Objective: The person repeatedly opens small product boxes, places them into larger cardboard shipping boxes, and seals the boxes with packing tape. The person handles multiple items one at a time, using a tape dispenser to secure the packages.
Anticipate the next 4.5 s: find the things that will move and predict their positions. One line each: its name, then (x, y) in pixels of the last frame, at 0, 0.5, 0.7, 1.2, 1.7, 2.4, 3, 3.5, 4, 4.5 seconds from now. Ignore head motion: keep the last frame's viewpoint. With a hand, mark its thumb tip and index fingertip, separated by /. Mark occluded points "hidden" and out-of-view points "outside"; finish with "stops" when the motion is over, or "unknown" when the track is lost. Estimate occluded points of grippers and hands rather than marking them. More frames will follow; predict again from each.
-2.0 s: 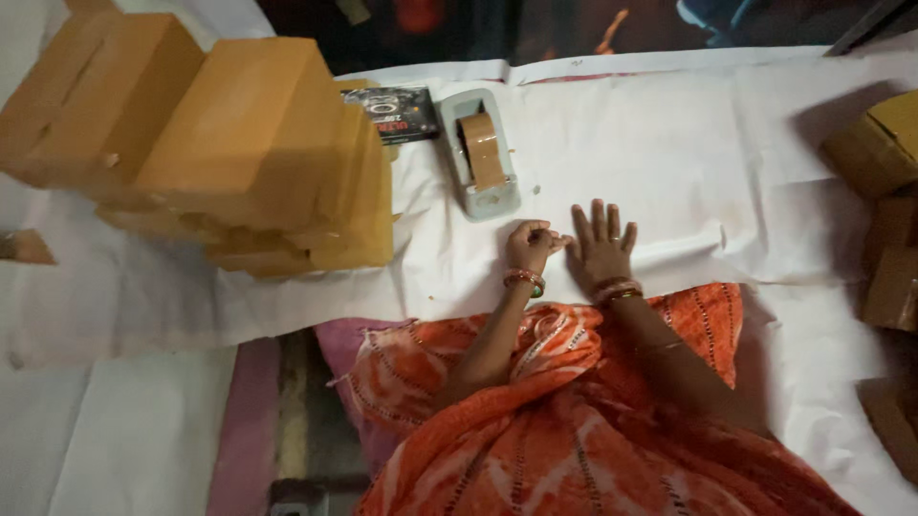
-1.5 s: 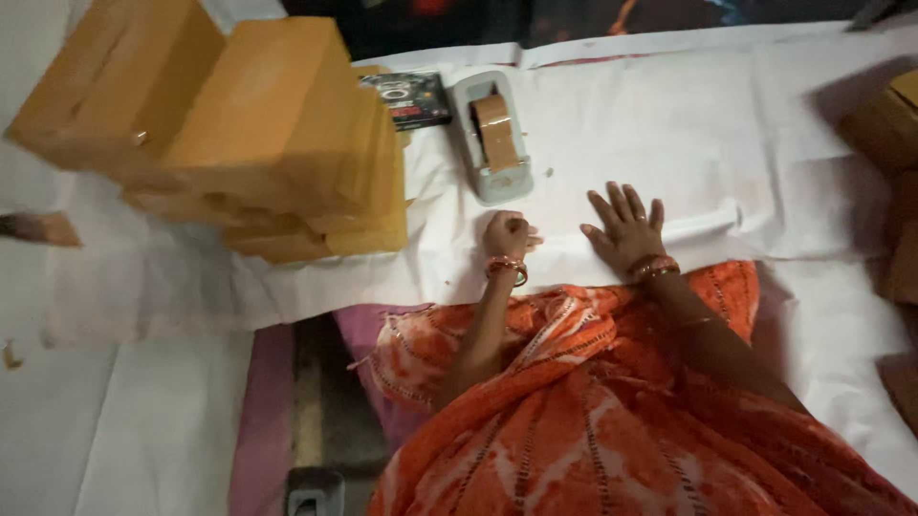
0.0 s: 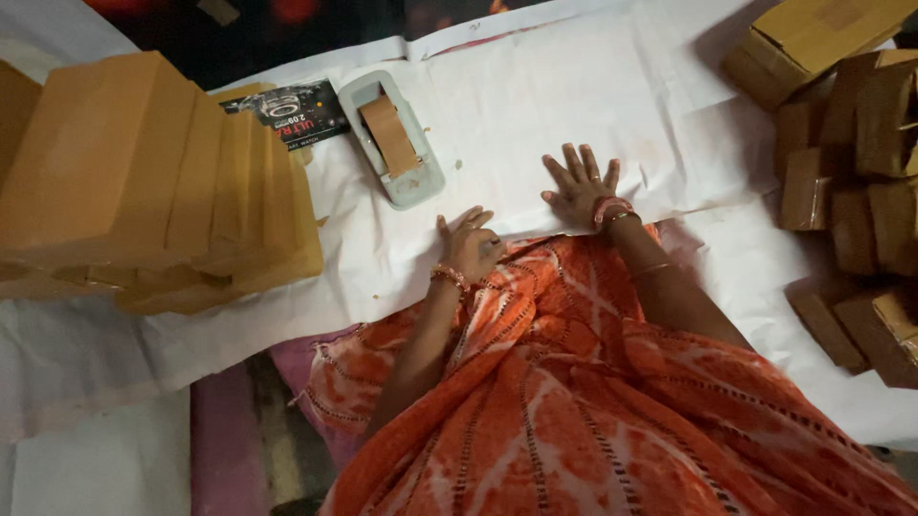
left hand: (505, 248)/(496, 247) (493, 241)/(491, 199) (492, 219)/(486, 206) (503, 223)/(493, 188) (505, 226)/(484, 201) (506, 228)/(485, 206) (501, 228)/(481, 208) (457, 181)/(372, 190) (441, 172)/(375, 173) (441, 171)/(368, 171)
right hand: (544, 195)/(547, 158) (549, 194)/(548, 160) (551, 195)/(550, 162) (550, 193)/(548, 158) (608, 171)/(645, 139) (588, 183)/(602, 148) stops

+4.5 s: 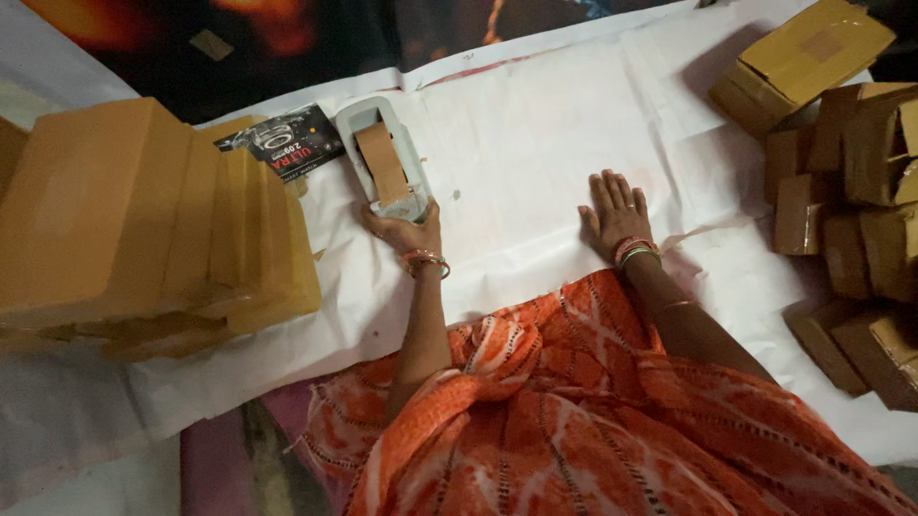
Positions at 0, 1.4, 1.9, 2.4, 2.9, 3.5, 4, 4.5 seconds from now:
black ULTRA watch box lid: hidden (573, 108) (500, 164) (494, 175) (575, 129) (569, 146) stops
white folded paper leaflet: hidden hidden hidden hidden (511, 178) (505, 181) (496, 170) (435, 153)
left hand: (432, 202)/(360, 205) (432, 215)/(375, 223) (486, 211)/(481, 205) (490, 200)/(485, 199) (498, 210)/(476, 192) (485, 216)/(461, 186) stops
right hand: (582, 208)/(595, 175) (573, 164)/(611, 115) (528, 208)/(531, 178) (515, 218)/(519, 182) (567, 187)/(601, 143) (509, 216)/(523, 190) (525, 195)/(536, 176) (549, 184)/(559, 170)

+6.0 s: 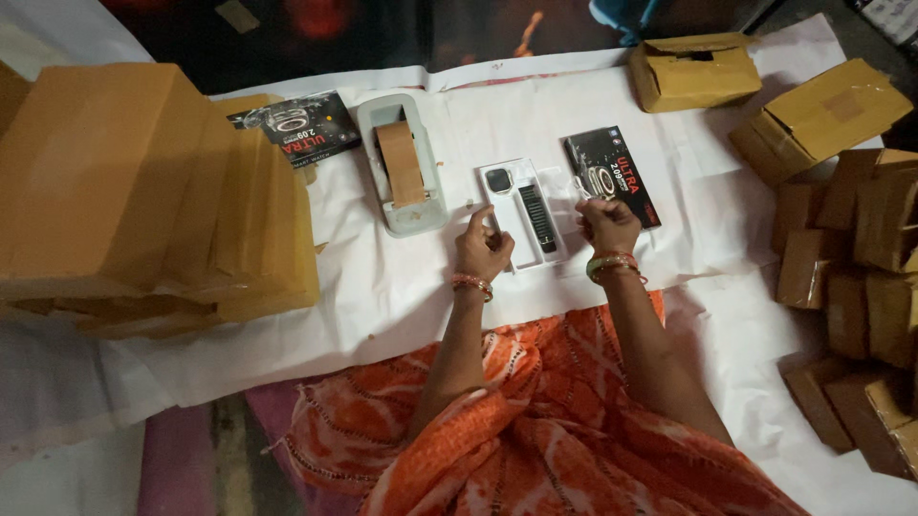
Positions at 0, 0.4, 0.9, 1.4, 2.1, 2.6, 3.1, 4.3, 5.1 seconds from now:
white charging cable with round puck: (581, 189) (573, 182) (562, 177) (562, 177) (562, 177) (562, 177) (562, 177) (562, 177) (571, 180)
black ribbed watch strap: (538, 218) (538, 218) (533, 211) (536, 218) (595, 202) (569, 219) (561, 204) (530, 218) (536, 210)
right hand: (580, 204)/(599, 206) (577, 200)/(585, 200) (535, 229)/(538, 188) (538, 239)/(525, 186) (612, 170)/(599, 168) (575, 213)/(566, 192) (565, 197)/(577, 190) (544, 212)/(543, 205) (570, 201)/(582, 199)

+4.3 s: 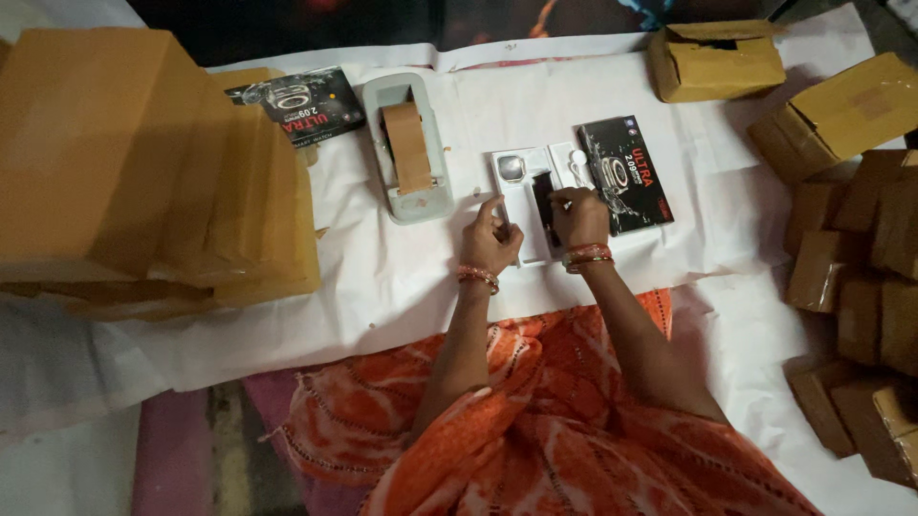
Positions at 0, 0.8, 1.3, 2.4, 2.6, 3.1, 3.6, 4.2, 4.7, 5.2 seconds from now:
white charging cable with round puck: (579, 165) (586, 170) (519, 209) stops
smartwatch body: (511, 168) (511, 168) (511, 168) (507, 169) (504, 167) (547, 132) (598, 174) (599, 203) (577, 203) (564, 197)
right hand: (555, 202)/(554, 194) (581, 191)/(593, 189) (524, 230)/(534, 225) (517, 188)/(507, 164) (509, 179)/(501, 157) (568, 125)/(554, 121) (649, 149)/(584, 126) (657, 166)/(568, 151) (566, 200)/(563, 193) (552, 221)/(560, 172)

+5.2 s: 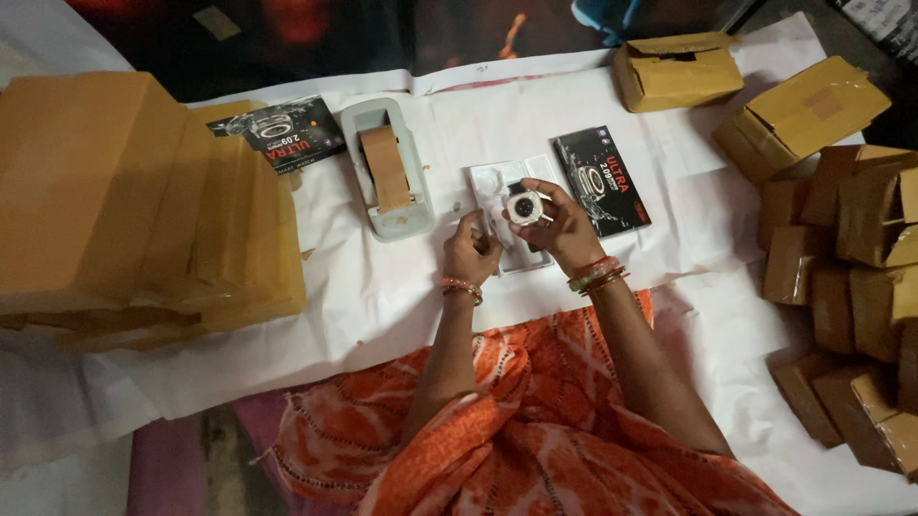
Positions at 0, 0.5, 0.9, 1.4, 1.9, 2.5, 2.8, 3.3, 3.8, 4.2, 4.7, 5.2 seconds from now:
black ULTRA watch box lid: (601, 181) (601, 181) (601, 181) (601, 181) (601, 181) (601, 181) (601, 181) (609, 177) (587, 176) (502, 203) (519, 205) (499, 208)
white watch box tray: (505, 219) (505, 221) (507, 216) (507, 222) (506, 222) (505, 217) (507, 219) (505, 219) (508, 220) (483, 222) (482, 209) (479, 223)
white folded paper leaflet: (542, 168) (542, 168) (542, 168) hidden hidden (552, 191) (528, 190) (487, 220) (503, 219) (498, 213) (491, 206) hidden
smartwatch body: (525, 208) (527, 206) (532, 203) (488, 180) (481, 184) (481, 184) (481, 184) (481, 184) (481, 184) (481, 184) (481, 184) hidden
left hand: (496, 239)/(481, 211) (494, 239)/(480, 212) (494, 240)/(478, 211) (493, 240)/(481, 213) (493, 242)/(480, 214) (491, 240)/(477, 214) (491, 239)/(477, 214) (493, 239)/(478, 213) (485, 238)/(494, 214) (481, 238)/(484, 222) (494, 227)/(490, 220) (479, 229)/(466, 211)
right hand: (521, 231)/(525, 184) (518, 229)/(531, 183) (541, 194)/(526, 214) (500, 174)/(510, 167) (509, 176)/(514, 169) (549, 216)/(573, 189) (542, 212)/(560, 201) (568, 207)/(592, 182) (576, 217)/(600, 185) (493, 246)/(527, 205) (508, 247)/(538, 204) (490, 268)/(519, 210)

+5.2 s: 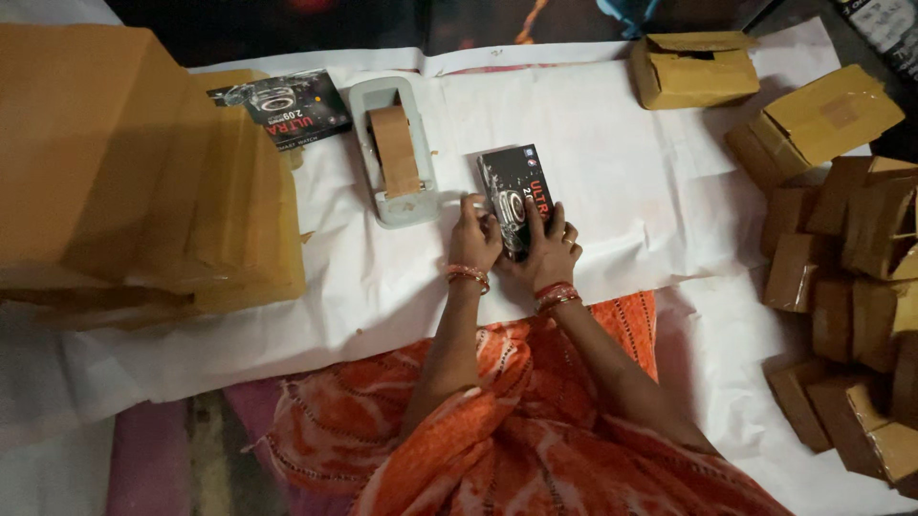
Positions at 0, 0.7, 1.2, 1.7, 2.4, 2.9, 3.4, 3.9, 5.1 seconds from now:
black ULTRA watch box lid: (516, 198) (541, 198) (553, 193) (553, 193) (552, 208) (574, 227) (639, 226) (657, 190) (635, 255)
small brown cardboard box with loose flaps: (693, 70) (693, 70) (702, 64) (681, 87) (582, 122) (588, 105) (579, 113) (543, 178) (564, 186)
left hand: (492, 218)/(480, 199) (505, 220)/(489, 196) (508, 221)/(494, 192) (507, 224)/(492, 190) (506, 205)/(488, 188) (574, 162)/(569, 112) (552, 140)/(553, 118) (538, 232)/(529, 168) (571, 245)/(543, 183)
right hand: (501, 258)/(534, 201) (558, 228)/(559, 184) (650, 108)/(672, 69) (636, 116)/(633, 83) (571, 242)/(601, 188) (572, 265)/(612, 238) (688, 242)/(692, 228) (729, 191)/(723, 187) (637, 179)/(624, 201)

